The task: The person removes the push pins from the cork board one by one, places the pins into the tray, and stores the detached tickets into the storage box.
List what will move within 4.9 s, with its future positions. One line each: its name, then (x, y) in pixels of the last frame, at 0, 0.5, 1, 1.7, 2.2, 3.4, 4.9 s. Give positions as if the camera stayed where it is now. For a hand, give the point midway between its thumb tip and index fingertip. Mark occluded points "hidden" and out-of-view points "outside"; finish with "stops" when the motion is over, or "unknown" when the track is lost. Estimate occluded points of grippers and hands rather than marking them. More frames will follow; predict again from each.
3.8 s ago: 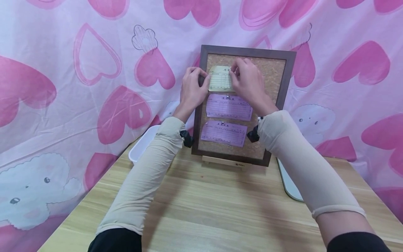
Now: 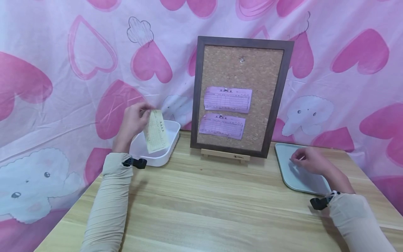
yellow paper ticket: (156, 131) (154, 141) (159, 141) (162, 147) stops
left hand: (150, 109) (157, 125) (162, 122) (172, 115) (184, 109) (207, 95) (206, 99)
right hand: (294, 162) (295, 165) (294, 166) (294, 158) (283, 142) (233, 104) (228, 89)

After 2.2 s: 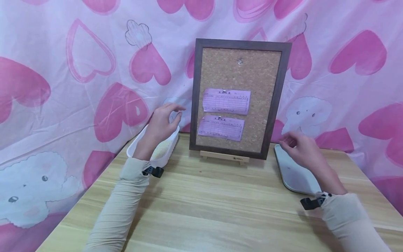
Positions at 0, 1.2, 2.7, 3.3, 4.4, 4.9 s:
metal push pin: (224, 91) (224, 91) (224, 91) (224, 91) (223, 93) (230, 102)
left hand: (182, 111) (205, 97) (204, 101) (204, 101) (203, 103) (200, 102)
right hand: (282, 144) (232, 105) (226, 90) (226, 91) (226, 95) (233, 103)

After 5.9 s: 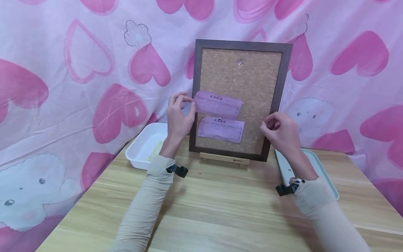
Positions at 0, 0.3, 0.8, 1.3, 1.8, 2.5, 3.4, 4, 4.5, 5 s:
purple paper ticket: (218, 105) (210, 105) (196, 111) (180, 112) (159, 125) (148, 140) (154, 153) stops
metal push pin: (263, 122) (273, 128) (286, 136) (291, 141) (292, 145) (291, 148) (292, 157) (288, 166) stops
left hand: (193, 102) (186, 103) (174, 104) (164, 101) (160, 101) (151, 115) (160, 130) (177, 124) (194, 122) (198, 124)
right hand: (267, 123) (277, 128) (289, 136) (295, 141) (297, 145) (296, 148) (295, 159) (291, 165) (290, 165) (282, 151)

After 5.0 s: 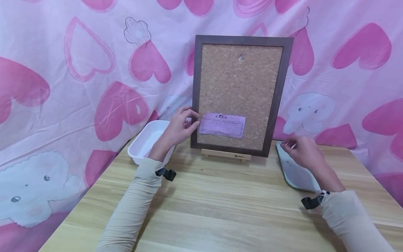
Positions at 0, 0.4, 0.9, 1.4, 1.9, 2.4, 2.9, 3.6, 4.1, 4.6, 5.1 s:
right hand: (284, 147) (278, 135) (254, 129) (239, 126) (227, 119) (223, 116) (222, 116) (222, 117) (222, 117) (221, 118) (224, 122)

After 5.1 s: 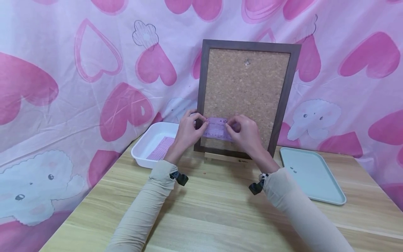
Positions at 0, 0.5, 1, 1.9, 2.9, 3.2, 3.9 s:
purple paper ticket: (221, 129) (224, 130) (221, 127) (200, 124) (163, 137) (160, 138) (157, 141)
metal push pin: (226, 123) (238, 130) (257, 134) (287, 142) (296, 158) (297, 165) (297, 169)
left hand: (207, 122) (206, 122) (201, 119) (183, 110) (161, 113) (156, 116) (162, 125)
right hand: (229, 126) (240, 131) (260, 135) (290, 142) (299, 160) (301, 167) (301, 171)

